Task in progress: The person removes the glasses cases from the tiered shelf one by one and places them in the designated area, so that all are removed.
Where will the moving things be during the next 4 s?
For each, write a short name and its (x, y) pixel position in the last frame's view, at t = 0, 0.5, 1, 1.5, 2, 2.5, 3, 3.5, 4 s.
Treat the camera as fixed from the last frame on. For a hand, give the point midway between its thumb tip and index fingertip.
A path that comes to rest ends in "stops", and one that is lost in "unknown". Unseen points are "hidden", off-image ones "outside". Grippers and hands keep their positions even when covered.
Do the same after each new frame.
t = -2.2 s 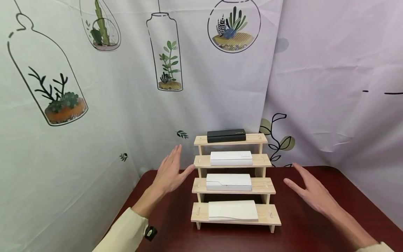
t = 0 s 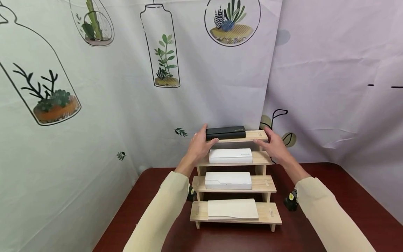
black glasses case: (226, 132) (226, 132) (226, 133) (226, 133) (225, 133) (217, 133) (206, 135) (193, 134) (175, 138)
left hand: (210, 131) (209, 131) (210, 131) (209, 133) (207, 134) (199, 133) (187, 135) (173, 135) (156, 141)

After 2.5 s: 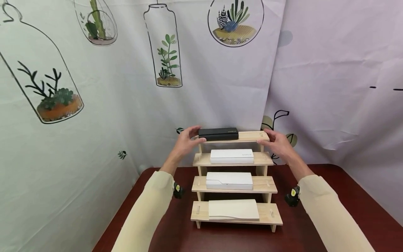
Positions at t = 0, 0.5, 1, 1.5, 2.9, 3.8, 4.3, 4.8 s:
black glasses case: (219, 134) (208, 135) (195, 134) (177, 138) (168, 163) (171, 174) stops
left hand: (200, 133) (188, 134) (175, 135) (158, 141) (150, 165) (154, 175) (154, 177) (154, 180)

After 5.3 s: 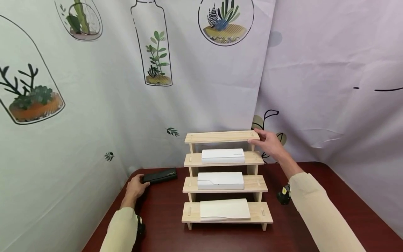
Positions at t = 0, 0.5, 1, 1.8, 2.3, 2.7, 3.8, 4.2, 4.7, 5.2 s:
left hand: (140, 180) (139, 182) (137, 181) (137, 181) (132, 172) (131, 157) (170, 141) (179, 142) (192, 148) (197, 152)

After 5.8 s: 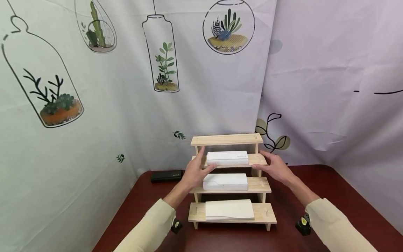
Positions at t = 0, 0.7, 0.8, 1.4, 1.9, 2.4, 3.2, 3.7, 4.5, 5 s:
white glasses case: (227, 157) (227, 157) (227, 157) (227, 159) (227, 160) (228, 159) (225, 159) (222, 159) (208, 159) (196, 160)
left hand: (207, 155) (210, 156) (210, 157) (210, 158) (209, 158) (210, 159) (208, 158) (204, 158) (190, 160) (177, 163)

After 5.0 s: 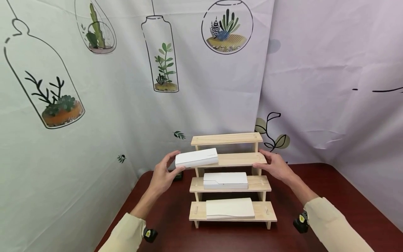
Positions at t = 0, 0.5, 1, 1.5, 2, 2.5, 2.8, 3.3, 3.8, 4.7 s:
white glasses case: (197, 158) (185, 162) (176, 165) (171, 166) (165, 172) (165, 180) (167, 183) stops
left hand: (178, 161) (165, 165) (157, 169) (150, 171) (146, 177) (147, 185) (148, 187) stops

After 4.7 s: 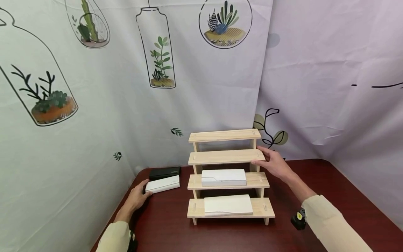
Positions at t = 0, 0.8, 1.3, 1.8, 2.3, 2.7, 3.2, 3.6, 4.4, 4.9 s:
left hand: (145, 188) (143, 187) (143, 184) (144, 173) (158, 166) (171, 166) (187, 170) (190, 172) (204, 174) (204, 175)
right hand: (254, 155) (253, 154) (253, 154) (254, 154) (257, 155) (258, 165) (257, 176) (258, 178) stops

